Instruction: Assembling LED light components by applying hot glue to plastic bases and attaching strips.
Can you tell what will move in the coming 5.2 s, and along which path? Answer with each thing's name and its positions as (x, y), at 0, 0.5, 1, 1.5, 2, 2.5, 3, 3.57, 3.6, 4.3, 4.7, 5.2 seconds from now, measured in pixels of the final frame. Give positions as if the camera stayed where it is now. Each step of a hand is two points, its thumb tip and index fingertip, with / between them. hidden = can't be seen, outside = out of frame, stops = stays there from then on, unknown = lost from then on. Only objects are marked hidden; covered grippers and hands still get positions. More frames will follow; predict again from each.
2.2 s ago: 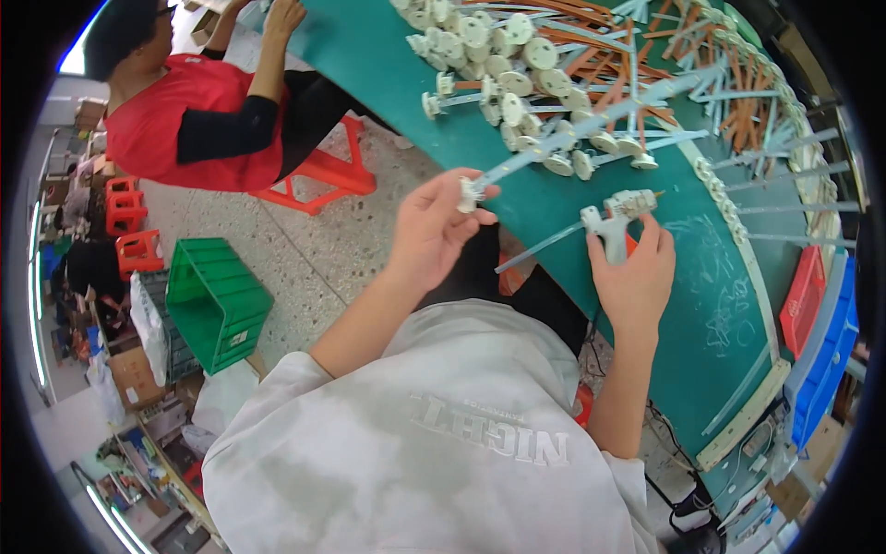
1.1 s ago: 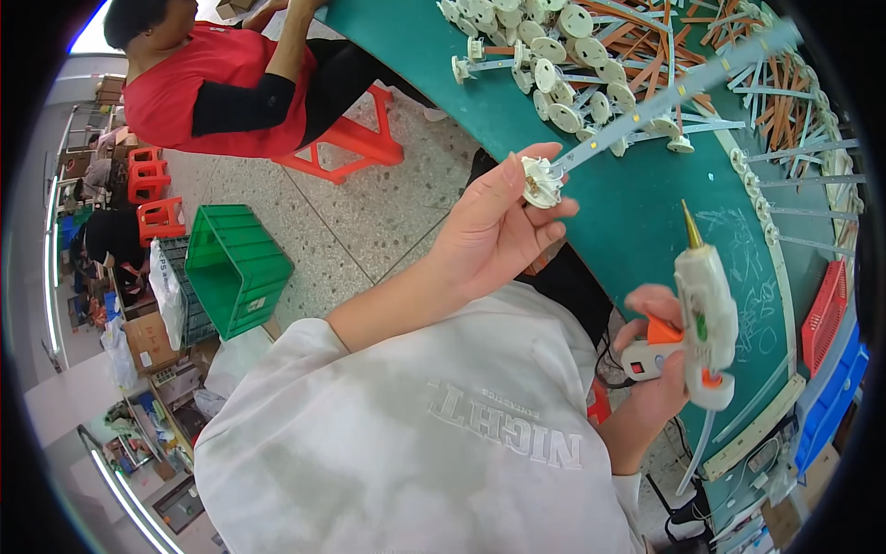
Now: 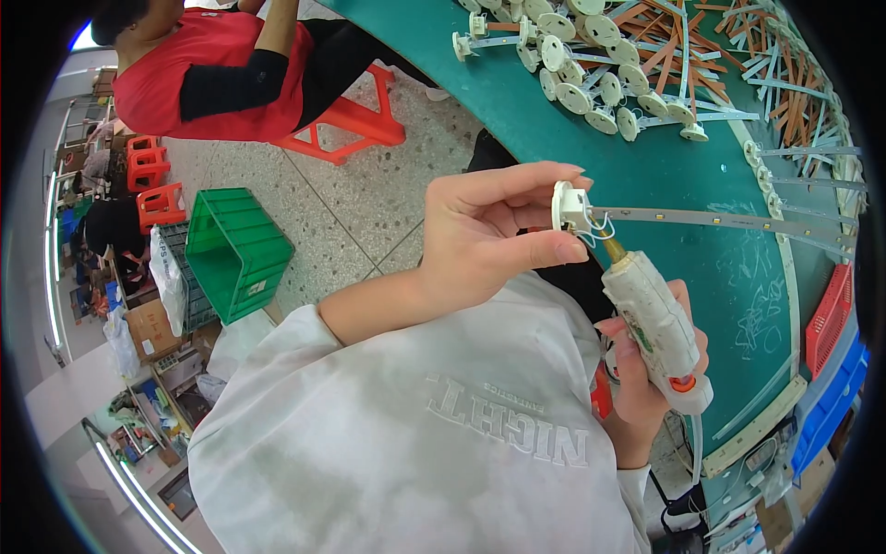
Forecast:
white hot glue gun: (653, 319) (653, 317) (652, 316) (651, 320) (644, 322) (635, 320) (635, 320) (634, 322) (634, 322) (661, 285) (660, 208) (661, 208)
LED strip with round white base: (699, 217) (720, 227) (729, 244) (734, 218) (733, 231) (726, 207) (745, 256) (731, 241) (731, 242) (557, 55) (827, 201) (841, 350)
left hand: (575, 258)/(577, 164) (573, 251)/(572, 162) (565, 235)/(573, 165) (536, 175)/(587, 179) (512, 158)/(587, 203) (505, 154)/(581, 198) (539, 222)/(572, 177) (516, 191)/(573, 179) (518, 191)/(576, 183) (438, 107)/(515, 112) (580, 166)/(599, 147) (692, 274)/(717, 230)
right hand: (622, 327)/(624, 304) (625, 329)/(625, 306) (628, 330)/(629, 310) (625, 335)/(634, 328) (620, 341)/(636, 347) (618, 340)/(632, 345) (616, 340)/(629, 342) (616, 343)/(625, 344) (617, 346)/(625, 343) (649, 304)/(655, 295) (662, 243)/(690, 229) (781, 300)/(778, 302)

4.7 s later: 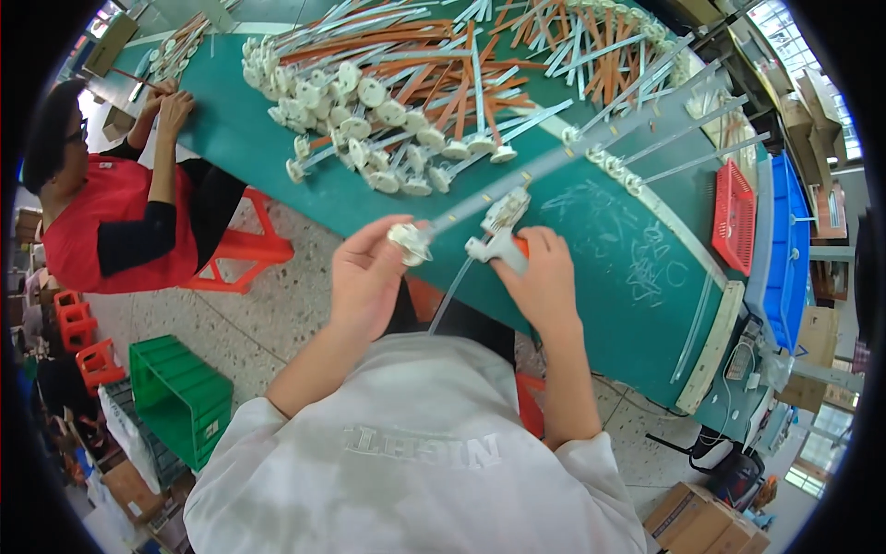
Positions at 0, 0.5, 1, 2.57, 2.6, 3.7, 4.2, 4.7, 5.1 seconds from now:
white hot glue gun: (501, 233) (502, 232) (502, 232) (502, 232) (504, 235) (525, 294) (521, 306) stops
LED strip with round white base: (554, 159) (719, 243) (724, 184) (660, 200) stops
LED strip with round white base: (476, 86) (476, 86) (476, 86) (477, 150) (469, 147) (480, 151) (517, 194) (528, 208) (523, 198)
left hand: (394, 240)/(409, 216) (534, 274)/(541, 228) (435, 257)/(439, 252) (433, 275)/(408, 247) (424, 271)/(399, 245) (348, 260)/(393, 241) (354, 272)/(400, 258) (367, 274)/(407, 262) (367, 274)/(407, 260)
right hand: (512, 261)/(531, 236) (653, 243)/(651, 246) (670, 194)/(674, 201) (474, 238)/(482, 213) (487, 247)/(496, 215) (499, 335)/(497, 301) (493, 351)/(488, 307) (483, 359)/(479, 316) (482, 352)/(489, 309)

